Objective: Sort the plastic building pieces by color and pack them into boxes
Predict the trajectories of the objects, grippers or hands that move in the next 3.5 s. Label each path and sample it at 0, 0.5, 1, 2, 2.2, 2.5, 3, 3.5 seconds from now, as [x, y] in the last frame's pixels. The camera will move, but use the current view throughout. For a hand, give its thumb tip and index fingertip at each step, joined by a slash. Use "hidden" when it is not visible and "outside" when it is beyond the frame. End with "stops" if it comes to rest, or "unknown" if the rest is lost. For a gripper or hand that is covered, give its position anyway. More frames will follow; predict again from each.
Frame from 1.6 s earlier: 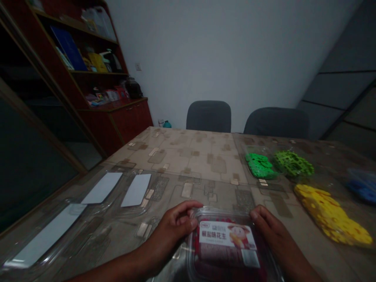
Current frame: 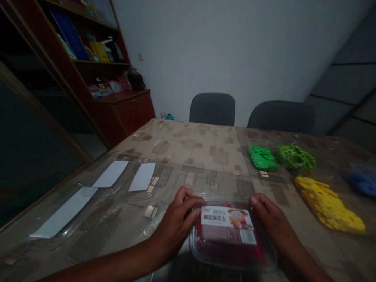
clear plastic box of red pieces: [228, 237] [243, 241] [242, 243] [241, 240] [241, 238] [232, 229] stops
clear lid with white and mauve peanut label: [227, 226] [229, 227] [226, 228] [226, 226] [226, 226] [225, 218] [212, 188] [202, 176]
left hand: [200, 208]/[208, 208] [211, 281]/[236, 239] [208, 269]/[237, 241] [206, 259]/[236, 238] [211, 274]/[226, 221] [210, 259]/[212, 205] [190, 200]/[202, 189] [179, 188]/[196, 184]
right hand: [250, 195]/[254, 212] [250, 195]/[254, 212] [269, 244]/[247, 221] [270, 243]/[249, 221] [269, 240]/[250, 220] [276, 231]/[252, 217] [236, 234]/[228, 226] [223, 261]/[213, 246]

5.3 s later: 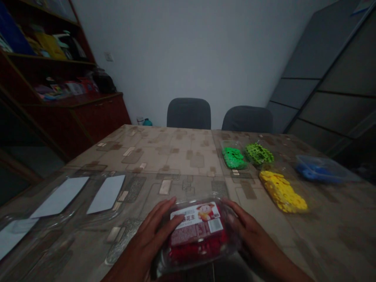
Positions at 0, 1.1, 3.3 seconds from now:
clear plastic box of red pieces: hidden [200, 236] [192, 231]
left hand: [177, 278]/[181, 219] [174, 247]/[195, 241] unknown

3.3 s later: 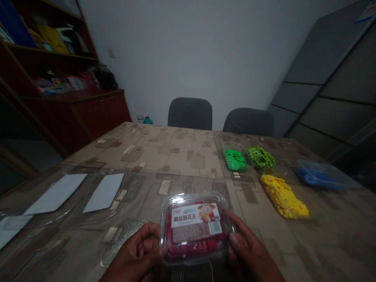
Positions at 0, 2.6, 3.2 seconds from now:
clear plastic box of red pieces: [194, 235] [199, 242] [200, 253]
clear lid with white and mauve peanut label: [195, 222] [198, 233] [201, 245]
right hand: [230, 229]/[220, 212] [222, 204]/[222, 215] [215, 201]/[221, 216]

